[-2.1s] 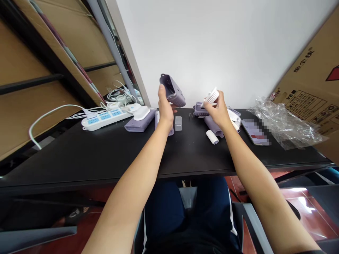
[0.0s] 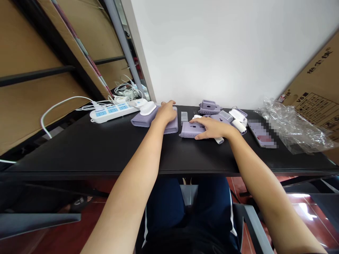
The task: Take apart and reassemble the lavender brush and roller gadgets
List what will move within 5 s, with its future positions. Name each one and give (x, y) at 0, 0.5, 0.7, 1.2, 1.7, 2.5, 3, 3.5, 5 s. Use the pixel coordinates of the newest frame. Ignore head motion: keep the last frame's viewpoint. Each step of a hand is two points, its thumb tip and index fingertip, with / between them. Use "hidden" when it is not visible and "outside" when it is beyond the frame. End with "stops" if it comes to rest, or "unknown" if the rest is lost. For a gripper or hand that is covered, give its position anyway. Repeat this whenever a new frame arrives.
lavender housing with white brush: (170, 121) (175, 109) (201, 98) (207, 100) (204, 100) (155, 77) (145, 84) (178, 97) (186, 98)
clear plastic roller cap: hidden (181, 99) (205, 91) (214, 97) (212, 97) (174, 124) (169, 124) (175, 126) (175, 126)
white lint roller: hidden (180, 99) (204, 92) (213, 97) (211, 97) (157, 63) (156, 76) (189, 98) (192, 101)
left hand: (175, 112)/(174, 103) (183, 111)/(176, 90) (199, 110)/(200, 84) (200, 111)/(200, 89) (197, 111)/(198, 89) (169, 89)/(143, 67) (161, 97)/(141, 74) (176, 109)/(176, 91) (177, 108)/(180, 97)
right hand: (197, 138)/(189, 123) (200, 109)/(199, 107) (210, 97)/(210, 92) (207, 98)/(208, 90) (206, 98)/(207, 91) (173, 128)/(172, 115) (166, 123)/(170, 118) unknown

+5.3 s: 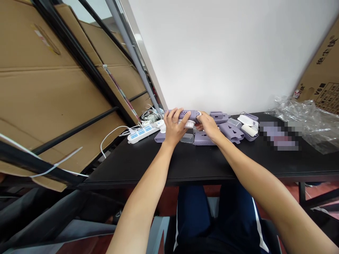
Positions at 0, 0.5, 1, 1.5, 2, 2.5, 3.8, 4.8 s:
lavender housing with white brush: (187, 119) (186, 117) (182, 115) (170, 110) (172, 111) (175, 111) (177, 118) (166, 119)
white lint roller: (199, 116) (199, 114) (194, 114) (172, 139) (177, 143) (182, 143) stops
short lavender roller holder: hidden hidden hidden (174, 103) (177, 105) (177, 103) (190, 124) (188, 126)
left hand: (188, 122)/(189, 113) (189, 122)/(190, 113) (184, 121)/(181, 108) (173, 117)/(163, 103) (176, 117)/(166, 104) (183, 116)/(162, 100) (171, 109)/(169, 112) (157, 110)/(162, 114)
right hand: (197, 116)/(192, 115) (197, 115)/(192, 114) (195, 114)/(193, 112) (177, 138)/(181, 134) (181, 143)/(181, 136) (190, 124)/(191, 121) (187, 128)/(189, 124) (186, 131)/(189, 124)

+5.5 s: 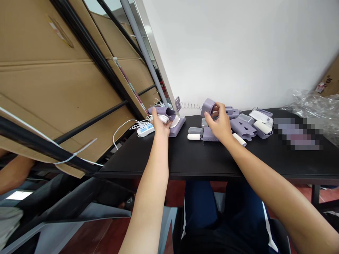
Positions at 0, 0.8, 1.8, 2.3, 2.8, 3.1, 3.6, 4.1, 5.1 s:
lavender housing with white brush: (162, 114) (181, 131) (185, 130) stops
white lint roller: (194, 137) (194, 137) (193, 160) (196, 117) (201, 123) (205, 123) (205, 122) (206, 122) (199, 123)
short lavender roller holder: (209, 109) (214, 106) (217, 105) (222, 104) (226, 102) (227, 102) (226, 102) (227, 102) (215, 109)
metal coil spring: (190, 106) (198, 105) (204, 103) (208, 102) (212, 100) (213, 101) (213, 100) (215, 100) (202, 114)
small lavender slotted plate: (178, 104) (187, 103) (195, 103) (200, 101) (205, 98) (207, 99) (207, 98) (210, 98) (191, 117)
left hand: (153, 107)/(159, 110) (190, 127)/(184, 123) (195, 161)/(197, 151) (198, 116)/(195, 114) (199, 120)/(197, 126) (206, 117)/(201, 121) (208, 123)/(204, 123) (204, 117)/(202, 119) (188, 107)/(193, 110)
right hand: (205, 114)/(211, 105) (212, 107)/(215, 102) (216, 105)/(215, 101) unknown

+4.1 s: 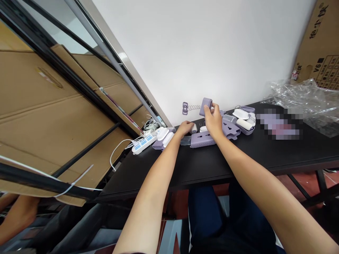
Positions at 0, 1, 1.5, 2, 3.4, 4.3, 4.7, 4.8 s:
white lint roller: (194, 128) (186, 131) stops
short lavender roller holder: (206, 107) (196, 116) (197, 113) (193, 119) (198, 111) (189, 122) (188, 122) (197, 116)
metal coil spring: (194, 108) (186, 122) (185, 120) (181, 123) (182, 104) (171, 119) (170, 121) (167, 121)
small lavender slotted plate: (185, 109) (175, 128) (171, 130) (170, 132) (187, 148) stops
left hand: (193, 124)/(192, 125) (172, 118)/(178, 120) (171, 120)/(176, 121) (172, 120)/(177, 121) (181, 120)/(185, 118) (182, 118)/(182, 120) (177, 118)/(177, 121) (168, 118)/(169, 122)
right hand: (205, 105)/(207, 106) (194, 113)/(196, 113) (195, 111)/(197, 107) (195, 126)/(188, 115) (195, 116)/(199, 107) (190, 128)/(187, 117) (189, 127)/(189, 116) (194, 121)/(195, 111)

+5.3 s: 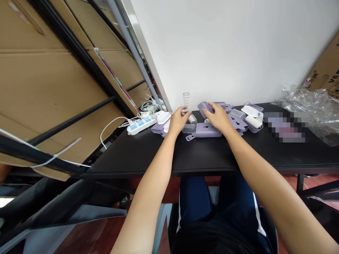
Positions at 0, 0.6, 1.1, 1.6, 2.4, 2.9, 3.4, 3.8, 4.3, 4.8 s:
lavender housing with white brush: (167, 127) (167, 127) (173, 127) (174, 127) (175, 119) (175, 104) (186, 106) (210, 87) (213, 92) (204, 96)
metal coil spring: (186, 102) (197, 118) (201, 119) (201, 119) (201, 119) hidden hidden hidden hidden hidden
left hand: (191, 112)/(189, 109) (194, 112)/(196, 116) (179, 119)/(177, 116) (175, 118)/(178, 115) (180, 112)/(174, 108) (161, 95)/(172, 95) (172, 97)/(187, 100) (194, 104)/(198, 110) (199, 107)/(202, 103) (200, 108)/(202, 103)
right hand: (204, 110)/(206, 104) (208, 111)/(208, 110) (212, 110)/(210, 111) (211, 108)/(209, 110) (210, 109)/(207, 110) (188, 121)/(188, 105) (187, 124)/(188, 100) (209, 100)/(216, 90) (209, 97)/(222, 90) (208, 97)/(214, 94)

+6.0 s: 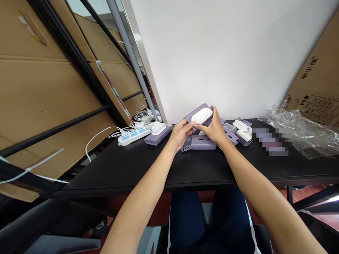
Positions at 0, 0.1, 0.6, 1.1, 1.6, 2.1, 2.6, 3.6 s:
lavender housing with white brush: (200, 116) (200, 117) (201, 116) (200, 117) (200, 118) (201, 116) (201, 116) (198, 127)
left hand: (195, 122)/(195, 120) (195, 122)/(195, 120) (193, 119)/(195, 123) (194, 120)/(192, 125) (193, 119)/(192, 123) (189, 114)/(194, 119) (206, 135)/(190, 105) (205, 138)/(193, 116)
right hand: (193, 125)/(210, 105) (193, 125)/(210, 105) (193, 125)/(213, 104) (192, 124)/(211, 105) (191, 125)/(210, 105) (193, 121)/(211, 106) (211, 107)/(195, 113) (201, 115)/(194, 122)

